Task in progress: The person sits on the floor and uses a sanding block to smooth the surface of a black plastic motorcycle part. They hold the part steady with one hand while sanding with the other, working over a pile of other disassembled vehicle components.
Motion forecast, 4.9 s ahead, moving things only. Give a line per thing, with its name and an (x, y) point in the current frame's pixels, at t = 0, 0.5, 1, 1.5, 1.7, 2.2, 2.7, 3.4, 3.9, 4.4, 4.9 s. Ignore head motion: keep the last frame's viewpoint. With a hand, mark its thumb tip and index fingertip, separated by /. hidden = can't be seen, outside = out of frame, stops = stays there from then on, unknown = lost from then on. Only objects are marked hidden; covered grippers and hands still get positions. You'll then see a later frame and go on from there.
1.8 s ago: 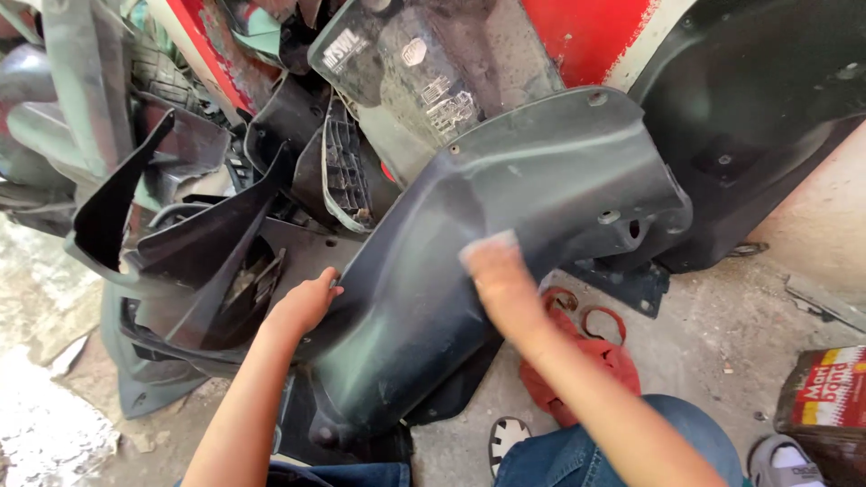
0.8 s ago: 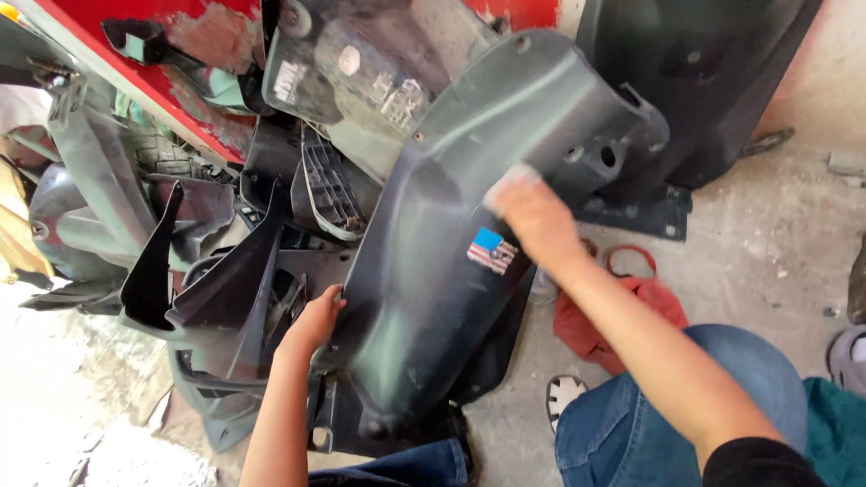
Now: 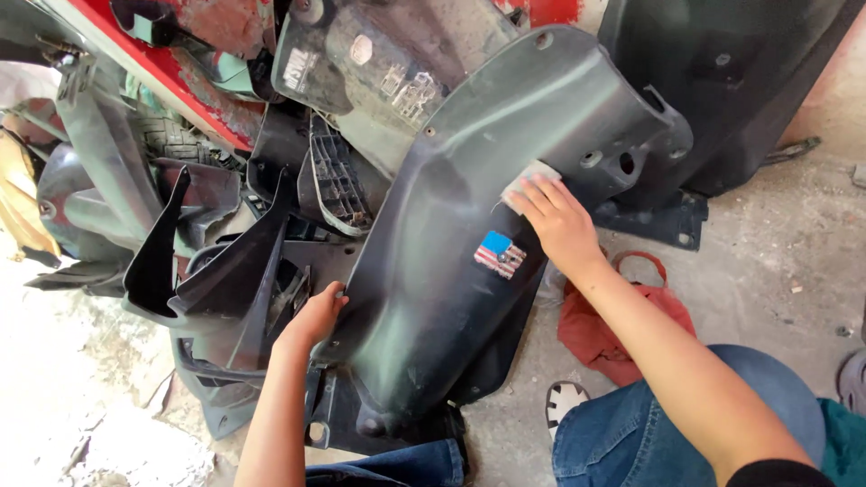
small grey sanding pad: (530, 184) (501, 213) (465, 244) (522, 186) (510, 204) (486, 225) (513, 209) (459, 265) (442, 277) (463, 222) (480, 205)
right hand: (522, 227)/(503, 206) (496, 245)/(479, 222) (473, 269)/(452, 252) (520, 214)/(506, 192) (508, 234)/(492, 216) (476, 250)/(468, 227) (512, 242)/(494, 223) (465, 287)/(446, 274) (457, 297)/(431, 285) (473, 248)/(451, 231) (481, 245)/(467, 210)

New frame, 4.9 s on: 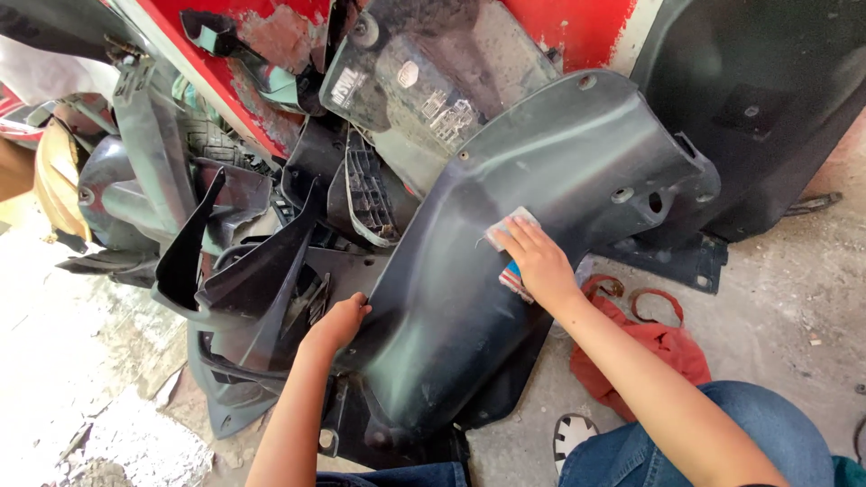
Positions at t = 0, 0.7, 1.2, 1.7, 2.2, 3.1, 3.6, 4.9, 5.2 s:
small grey sanding pad: (511, 226) (472, 263) (493, 224) (506, 217) (481, 228) (470, 246) (448, 306) (476, 290) (495, 280)
right hand: (509, 265)/(498, 230) (481, 287)/(459, 271) (482, 259)/(469, 244) (506, 243)/(488, 217) (469, 257)/(472, 231) (460, 278)/(456, 253) (453, 335)/(438, 314) (482, 326)/(464, 302) (501, 311)/(490, 281)

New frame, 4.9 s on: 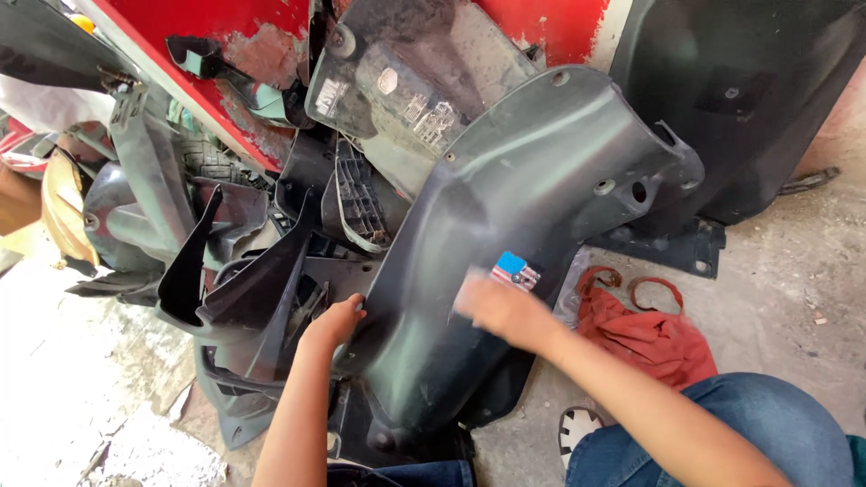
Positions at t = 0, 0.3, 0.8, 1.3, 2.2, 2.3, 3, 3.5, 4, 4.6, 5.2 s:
small grey sanding pad: (471, 289) (489, 278) (487, 276) (490, 243) (487, 216) (502, 206) (472, 224) (479, 207) (452, 235) (434, 259) (445, 236)
right hand: (478, 325)/(458, 302) (497, 309)/(483, 279) (487, 308)/(475, 283) (486, 279)/(473, 259) (474, 252)/(468, 234) (481, 241)/(477, 219) (468, 248)/(457, 228) (464, 227)/(460, 225) (450, 256)/(445, 249) (436, 282)/(430, 276) (442, 260)/(435, 254)

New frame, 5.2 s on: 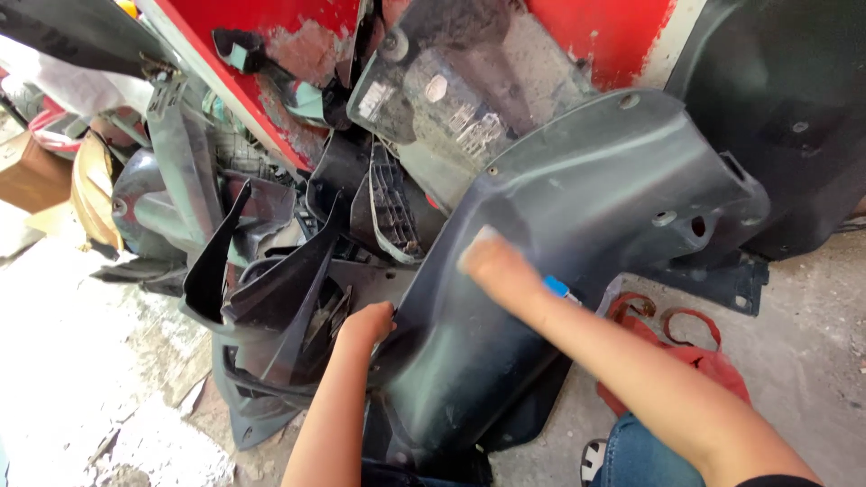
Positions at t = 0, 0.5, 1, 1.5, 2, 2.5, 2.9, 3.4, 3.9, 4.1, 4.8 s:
small grey sanding pad: (479, 248) (459, 286) (450, 292) (453, 277) (459, 272) (466, 264) (460, 288) (507, 249) (481, 288) (500, 247) (465, 280)
curved black plastic panel with flag sticker: (525, 262) (526, 264) (525, 264) (527, 261) (532, 266) (525, 262) (531, 273) (515, 282) (517, 285) (527, 286) (534, 295)
left hand: (394, 328)/(388, 317) (394, 328)/(389, 316) (407, 311)/(397, 306) (421, 280)/(413, 269) (428, 266)/(425, 269) (425, 276)/(413, 275) (417, 302)/(404, 296) (405, 321)/(393, 313) (391, 316)/(389, 313) (395, 319)/(397, 316) (399, 317)/(405, 318)
right hand: (474, 272)/(467, 265) (461, 307)/(455, 299) (454, 312)/(443, 303) (451, 298)/(444, 293) (460, 296)/(450, 291) (473, 290)/(453, 278) (476, 315)/(452, 292) (500, 296)/(476, 273) (494, 316)/(472, 287) (493, 298)/(468, 276) (473, 319)/(451, 292)

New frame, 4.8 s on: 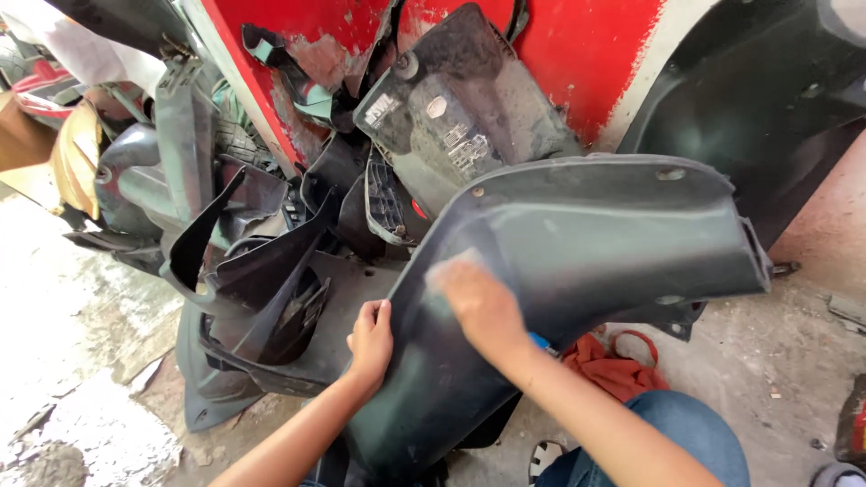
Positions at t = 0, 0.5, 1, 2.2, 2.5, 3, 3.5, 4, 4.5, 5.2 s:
small grey sanding pad: (455, 268) (488, 231) (467, 254) (459, 257) (449, 282) (471, 260) (498, 254) (465, 289) (486, 265) (490, 262)
right hand: (458, 302)/(441, 277) (480, 265)/(467, 244) (474, 278)/(457, 261) (463, 284)/(445, 269) (458, 298)/(442, 286) (474, 297)/(455, 280) (505, 282)/(489, 259) (473, 318)/(461, 292) (483, 305)/(465, 272) (493, 296)/(477, 266)

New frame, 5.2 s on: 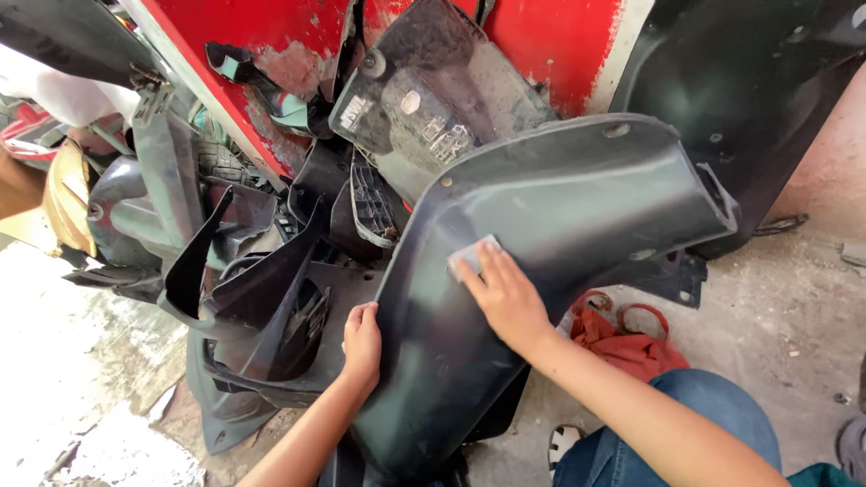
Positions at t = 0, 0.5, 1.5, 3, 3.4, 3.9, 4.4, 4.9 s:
small grey sanding pad: (474, 256) (463, 285) (499, 242) (487, 255) (488, 246) (502, 251) (482, 268) (445, 311)
curved black plastic panel with flag sticker: (490, 277) (486, 277) (487, 275) (478, 271) (479, 277) (477, 282) (468, 271) (474, 279)
left hand: (372, 306)/(376, 306) (369, 305)/(375, 304) (373, 301)/(377, 307) (359, 293)/(368, 316) (362, 292)/(362, 317) (372, 291)/(360, 326) (365, 289)/(352, 323) (372, 296)/(362, 312)
right hand: (481, 289)/(461, 262) (473, 314)/(458, 281) (480, 273)/(483, 246) (469, 296)/(460, 269) (466, 301)/(459, 277) (476, 295)/(472, 268) (470, 306)/(462, 280) (450, 341)/(437, 318)

